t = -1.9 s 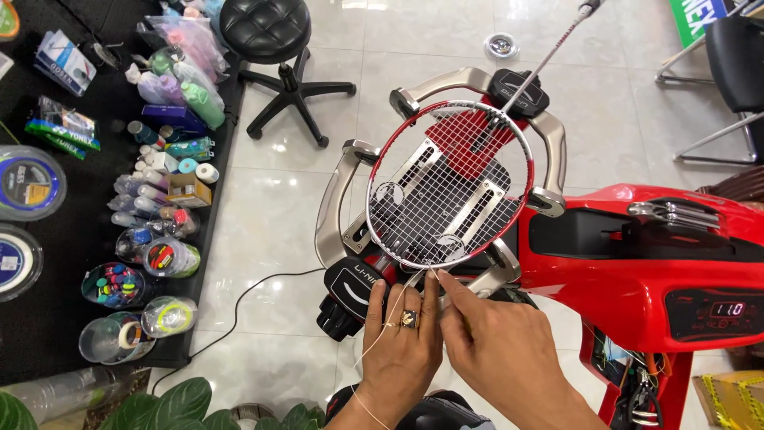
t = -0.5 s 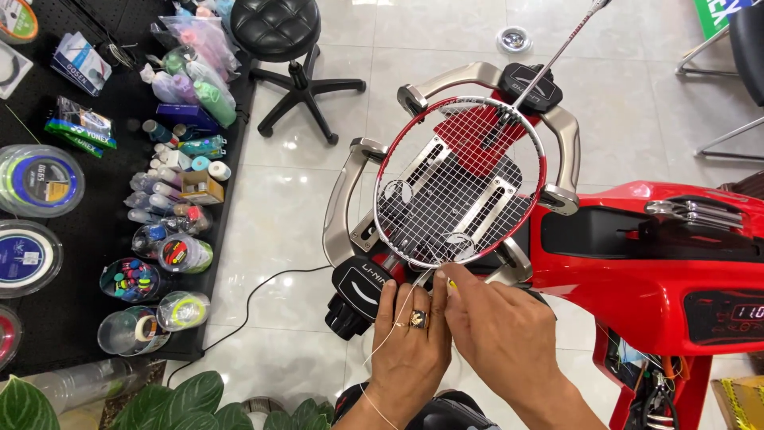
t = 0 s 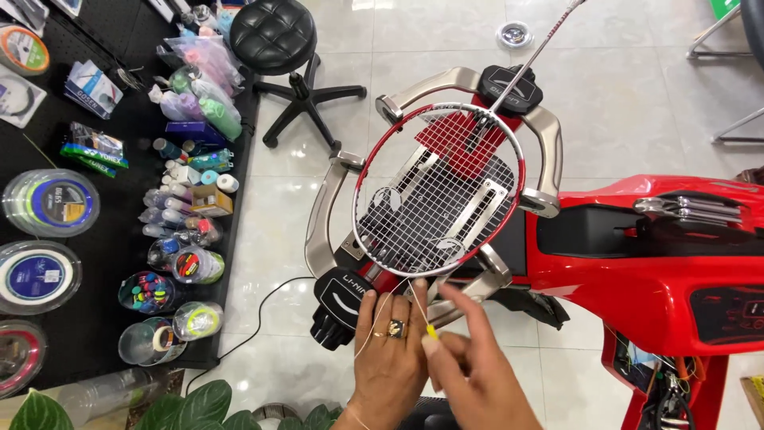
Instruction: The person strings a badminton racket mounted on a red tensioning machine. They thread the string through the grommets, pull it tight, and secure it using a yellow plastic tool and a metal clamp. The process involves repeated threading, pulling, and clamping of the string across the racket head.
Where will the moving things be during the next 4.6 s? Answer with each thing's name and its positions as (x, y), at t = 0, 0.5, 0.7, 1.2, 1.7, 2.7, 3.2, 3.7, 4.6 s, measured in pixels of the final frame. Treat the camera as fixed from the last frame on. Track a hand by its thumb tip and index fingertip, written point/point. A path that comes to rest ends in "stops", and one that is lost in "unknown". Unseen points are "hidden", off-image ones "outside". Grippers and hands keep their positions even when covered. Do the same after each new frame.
red and white badminton racket: (439, 188) (443, 186) (445, 186) (450, 192) (459, 211) (469, 182) (469, 184) (481, 234) (481, 234)
silver and black racket mounting turntable: (430, 205) (440, 208) (442, 206) (449, 206) (458, 219) (474, 205) (475, 209) (477, 222) (477, 222)
white racket string: (372, 327) (353, 311) (351, 309) (350, 313) (336, 330) (359, 250) (351, 236) (349, 237) (354, 241)
yellow-handled stringing tool: (431, 331) (440, 278) (444, 254) (456, 184) (393, 185) (371, 182) (342, 190) (314, 205) (325, 210)
left hand: (431, 328)/(418, 282) (402, 309)/(407, 272) (394, 311)/(406, 272) (399, 302)/(409, 272) (378, 312)/(379, 275) (353, 257)/(353, 235) (352, 253)/(347, 231) (351, 255)/(335, 227) (351, 257)/(342, 232)
right hand: (434, 355)/(434, 293) (477, 282)/(457, 257) (468, 266)/(446, 248) (479, 199)/(464, 182) (392, 183)/(382, 170) (363, 189)/(356, 182) (336, 198)/(341, 206) (313, 216)/(340, 227) (322, 211)/(347, 232)

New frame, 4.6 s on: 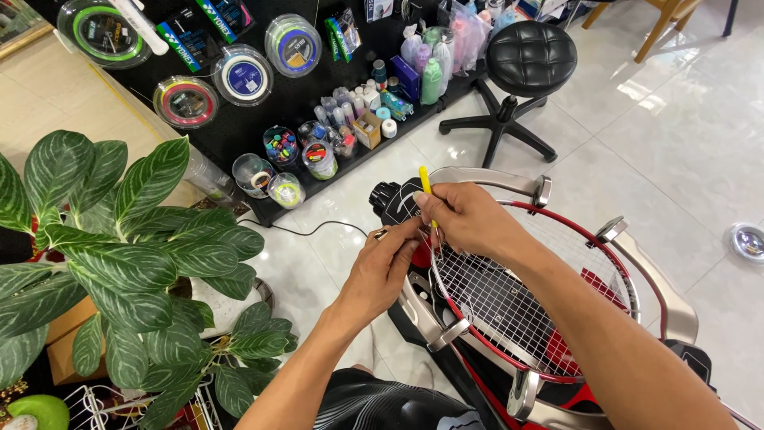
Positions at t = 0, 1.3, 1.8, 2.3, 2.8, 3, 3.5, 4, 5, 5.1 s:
red and white badminton racket: (525, 299) (525, 299) (525, 299) (525, 299) (525, 299) (525, 299) (525, 299) (536, 285) (558, 274) (560, 278)
silver and black racket mounting turntable: (532, 299) (532, 299) (532, 299) (532, 299) (532, 299) (532, 299) (532, 299) (525, 293) (530, 280) (533, 282)
white racket string: (427, 234) (426, 232) (424, 228) (423, 228) (429, 232) (429, 233) (431, 237) (432, 253) (436, 332) (434, 341)
yellow-handled stringing tool: (429, 197) (487, 237) (470, 229) (455, 265) (491, 221) (490, 221) (497, 222) (504, 232) (412, 382) (374, 375)
left hand: (415, 243)/(426, 221) (397, 253)/(400, 244) (398, 255)/(404, 248) (396, 255)/(402, 249) (396, 254)/(402, 248) (396, 254)/(403, 250) (398, 255)/(403, 250) (420, 248)/(422, 237) (409, 359)/(436, 337) (400, 357)/(433, 345)
right hand: (426, 196)/(428, 225) (460, 247)/(460, 239) (449, 243)/(450, 236) (445, 263)/(438, 262) (461, 233)/(464, 230) (462, 232)/(463, 229) (468, 232)/(470, 229) (472, 238)/(477, 233) (406, 396)/(418, 371) (371, 383)/(385, 360)

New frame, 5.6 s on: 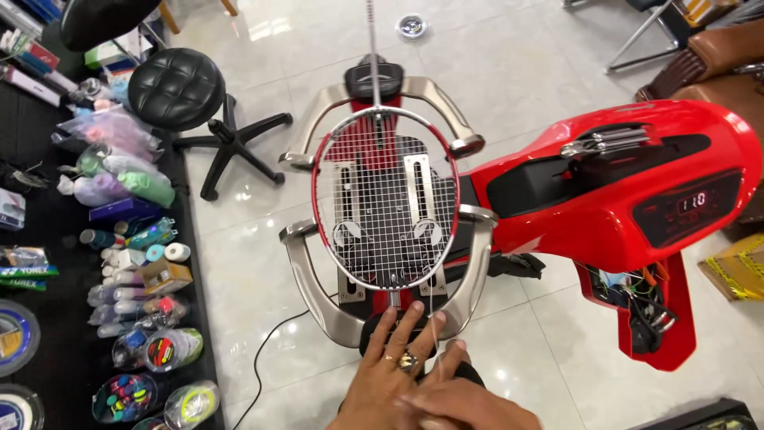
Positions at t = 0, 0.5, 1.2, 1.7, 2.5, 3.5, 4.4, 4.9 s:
red and white badminton racket: (386, 197) (390, 201) (378, 208) (375, 210) (383, 211) (378, 212) (380, 211) (382, 203)
white racket string: (432, 325) (449, 281) (460, 264) (458, 257) (458, 260) (448, 276) (444, 289) (444, 294)
yellow-handled stringing tool: hidden hidden (515, 278) (509, 270) hidden (492, 289) hidden hidden
left hand: (440, 378)/(452, 335) (442, 345)/(448, 324) (445, 315)/(445, 280) (445, 319)/(445, 283) (431, 266)/(445, 251) (418, 282)/(435, 258) (422, 272)/(435, 269) (421, 282)/(426, 284)
right hand: (427, 407)/(422, 392) (477, 304)/(471, 280) (490, 291)/(479, 261) (492, 287)/(476, 255) (474, 274)/(474, 259) (467, 287)/(473, 280) (465, 301)/(470, 298) (466, 318)/(467, 313)

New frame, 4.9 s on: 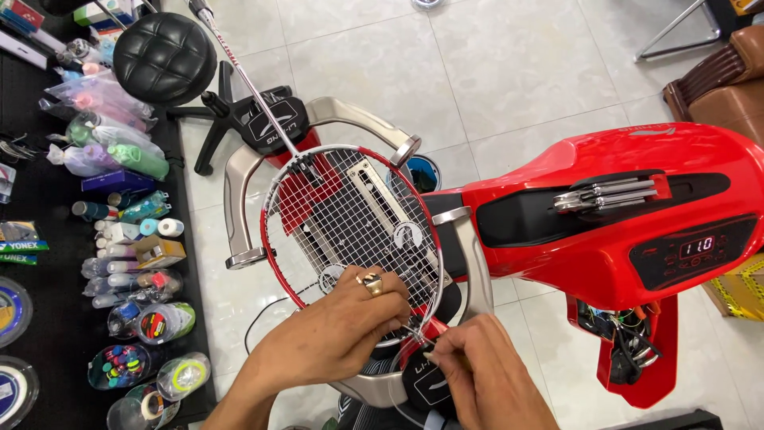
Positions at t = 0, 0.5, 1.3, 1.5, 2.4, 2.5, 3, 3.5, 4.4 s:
red and white badminton racket: (352, 236) (339, 243) (328, 257) (328, 251) (342, 252) (337, 253) stops
silver and black racket mounting turntable: (356, 253) (344, 256) (334, 272) (334, 266) (349, 270) (344, 271) (336, 271) stops
white racket string: (417, 337) (415, 332) (424, 311) (428, 302) (446, 283) (440, 290) (424, 297) stops
yellow-handled stringing tool: hidden (465, 341) (512, 282) (502, 277) (498, 324) (498, 329) (495, 359) (497, 363) (501, 357)
left hand: (390, 327)/(395, 330) (399, 311)/(398, 316) (415, 288)/(408, 285) (414, 275)/(413, 267) (414, 292)/(420, 280) (413, 293)/(418, 281) (402, 292)/(408, 285) stops
right hand: (440, 360)/(441, 357) (445, 345)/(445, 324) (491, 278)/(487, 252) (474, 275)/(475, 254) (481, 312)/(464, 281) (482, 318)/(460, 290) (477, 317)/(446, 285) (479, 321)/(447, 281) (479, 312)/(449, 279)

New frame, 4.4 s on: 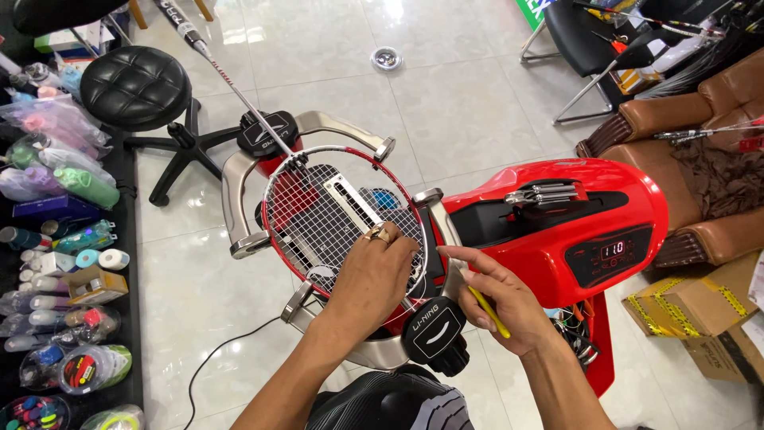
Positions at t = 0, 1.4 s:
red and white badminton racket: (344, 227) (319, 208)
silver and black racket mounting turntable: (347, 241) (332, 224)
left hand: (412, 252)/(413, 251) (361, 253)/(370, 241)
right hand: (468, 273)/(441, 250) (562, 384)/(558, 379)

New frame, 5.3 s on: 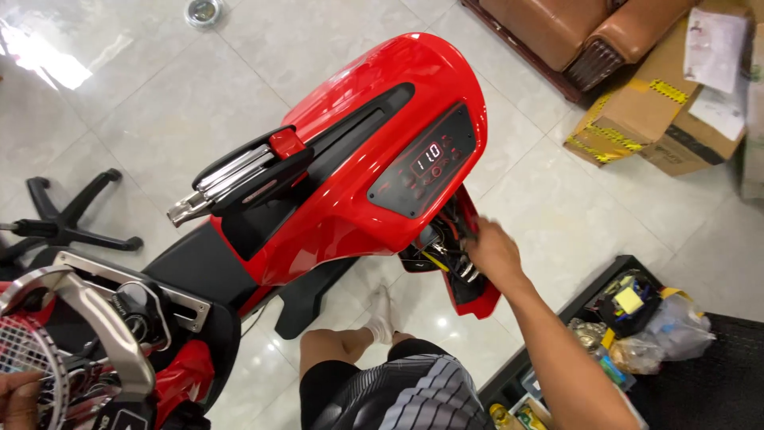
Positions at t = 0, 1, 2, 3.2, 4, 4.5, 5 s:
red and white badminton racket: (18, 352) (75, 349) (126, 340) (100, 374) (111, 369) stops
silver and black racket mounting turntable: (78, 352) (109, 357) (136, 353) (103, 385) (109, 380) stops
white racket string: hidden hidden (208, 352) (214, 388) (219, 400) (226, 414) (215, 403)
black-handled awl: hidden (389, 330) (221, 345) (193, 347) (191, 345) (197, 338) (202, 337)
left hand: (30, 369)/(42, 359) (131, 363)/(126, 351) (202, 402)/(198, 357) (190, 425)/(159, 384) (204, 419)/(175, 378) (202, 419)/(176, 377) (197, 418)/(171, 378)
right hand: (469, 244)/(471, 227) (389, 327)/(362, 303) (218, 350)/(208, 335) (188, 362)/(201, 344) (188, 363)/(200, 335) (199, 352)/(204, 333) (206, 350)/(206, 336)

